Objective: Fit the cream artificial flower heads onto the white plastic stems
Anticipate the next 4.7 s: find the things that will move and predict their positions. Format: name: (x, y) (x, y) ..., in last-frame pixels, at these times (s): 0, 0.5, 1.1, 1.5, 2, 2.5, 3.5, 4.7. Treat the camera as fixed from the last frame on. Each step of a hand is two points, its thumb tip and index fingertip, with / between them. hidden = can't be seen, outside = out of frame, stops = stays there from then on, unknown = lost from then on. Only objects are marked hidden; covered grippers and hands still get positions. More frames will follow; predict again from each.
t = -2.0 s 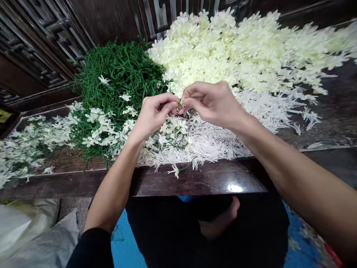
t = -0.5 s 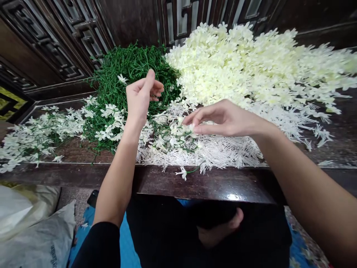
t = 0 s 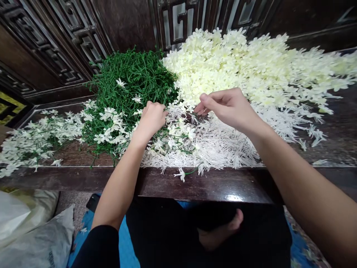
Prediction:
green forked plastic stem: hidden hidden (154, 106) (155, 85) (182, 97) (173, 100) (179, 102) (180, 103)
left hand: (164, 111)/(167, 114) (170, 112)/(170, 111) (152, 106)/(158, 106) (158, 79)/(160, 70) (179, 95)/(178, 85) (170, 85)/(160, 84) (187, 100)/(191, 102) (189, 101)/(191, 103)
right hand: (195, 97)/(197, 112) (198, 94)/(199, 109) (197, 95)/(199, 110) (196, 99)/(198, 110) (211, 101)/(208, 99) unknown

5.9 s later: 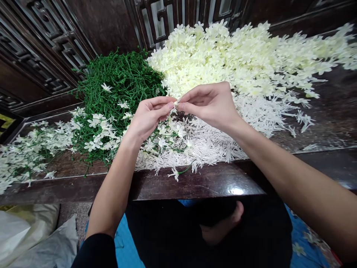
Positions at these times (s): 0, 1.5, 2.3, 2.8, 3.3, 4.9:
left hand: (177, 105)/(177, 102) (178, 111)/(178, 107) (182, 111)/(174, 103) (170, 104)/(166, 96) (175, 107)/(175, 104) (177, 111)/(176, 116)
right hand: (177, 107)/(179, 106) (174, 112)/(179, 109) (173, 114)/(179, 113) (178, 108)/(184, 107) (176, 109)/(181, 108) (179, 111)/(179, 113)

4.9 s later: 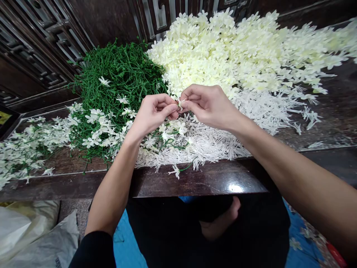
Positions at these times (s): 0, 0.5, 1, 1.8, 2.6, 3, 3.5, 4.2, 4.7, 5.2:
green forked plastic stem: (178, 106) (179, 106) (179, 106) (179, 100) (161, 91) (161, 95) (159, 97) (164, 104) (181, 109) (175, 103)
cream artificial flower head: (181, 103) (181, 104) (180, 104) (184, 97) (155, 76) (160, 82) (156, 86) (162, 89) hidden hidden
cream artificial flower head: hidden hidden hidden hidden hidden hidden hidden hidden (187, 105) (181, 99)
left hand: (179, 106)/(177, 111) (180, 108)/(179, 113) (185, 105)/(178, 112) (179, 97)/(178, 102) (163, 92)/(163, 87) (162, 105)/(166, 95) (159, 105)/(163, 98) (165, 106)/(168, 104) (190, 114)/(188, 109) (179, 104)/(178, 102)
right hand: (180, 106)/(180, 109) (182, 107)/(183, 108) (181, 108)/(181, 109) (181, 97)/(182, 97) (192, 116)/(182, 119) (195, 118)/(182, 120) (199, 103)/(190, 98) (195, 118)/(195, 119) (183, 114)/(189, 108) (181, 105)/(190, 100)

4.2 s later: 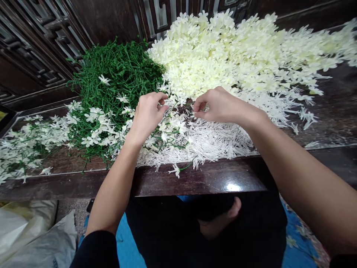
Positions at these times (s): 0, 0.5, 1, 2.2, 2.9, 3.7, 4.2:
green forked plastic stem: (165, 103) (182, 108) (176, 102) (176, 101) (172, 99) (175, 100) (177, 101)
cream artificial flower head: hidden (188, 104) (182, 98) (181, 100) (178, 96) (181, 98) (182, 98)
left hand: (166, 106)/(169, 103) (190, 113)/(189, 108) (180, 103)/(178, 102) (180, 101)/(181, 100) (175, 98)/(176, 94) (184, 100)/(180, 97) (185, 100)/(181, 98)
right hand: (195, 117)/(195, 118) (184, 113)/(190, 107) (182, 104)/(191, 99) (180, 108)/(185, 104) (178, 126)/(181, 127) (180, 104)/(184, 105) (181, 103)/(185, 106)

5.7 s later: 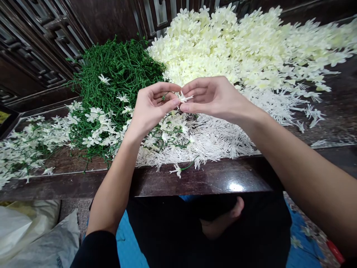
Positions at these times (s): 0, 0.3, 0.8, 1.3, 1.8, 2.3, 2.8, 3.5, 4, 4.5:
green forked plastic stem: (170, 98) (172, 98) (176, 102) (180, 97) (182, 99) (182, 96) (183, 100) (183, 100) (185, 97) (184, 100)
cream artificial flower head: (182, 97) (183, 96) (187, 97) (184, 102) (187, 98) (190, 92) (187, 95) (186, 96) (186, 92) (186, 97)
left hand: (185, 103)/(182, 93) (188, 104)/(184, 93) (168, 76)/(174, 84) (182, 87)/(181, 86) (181, 96)/(179, 95) (175, 97)/(179, 97) (179, 100)/(181, 107) (180, 101)/(181, 110) (182, 96)/(183, 104) (181, 98)/(182, 106)
right hand: (178, 116)/(178, 100) (178, 110)/(184, 107) (182, 106)/(188, 105) (178, 108)/(184, 108) (181, 104)/(186, 106) (181, 99)/(189, 98) (180, 104)/(187, 105) (183, 106)/(186, 107) (183, 101)/(186, 101) (182, 105)/(187, 103)

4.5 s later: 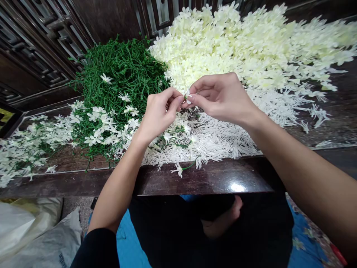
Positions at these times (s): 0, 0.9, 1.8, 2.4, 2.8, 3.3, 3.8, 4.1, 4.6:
green forked plastic stem: (185, 99) (174, 127) stops
green forked plastic stem: hidden hidden (173, 105) (180, 103) (181, 102) (176, 100) (162, 100) (173, 93) (176, 102)
left hand: (183, 98)/(183, 105) (159, 85)/(166, 101) (175, 100)/(174, 110) (190, 107)/(187, 100) (190, 111)/(183, 101) (172, 103)/(172, 84) (162, 85)/(160, 72) (167, 82)/(159, 74) (169, 87)/(165, 81)
right hand: (183, 104)/(189, 102) (234, 27)/(218, 61) (200, 106)/(190, 107) (190, 101)/(180, 106) (184, 104)/(179, 106) (198, 81)/(193, 74) (196, 95)/(193, 89) (197, 96)/(197, 97) (209, 94)/(212, 90)

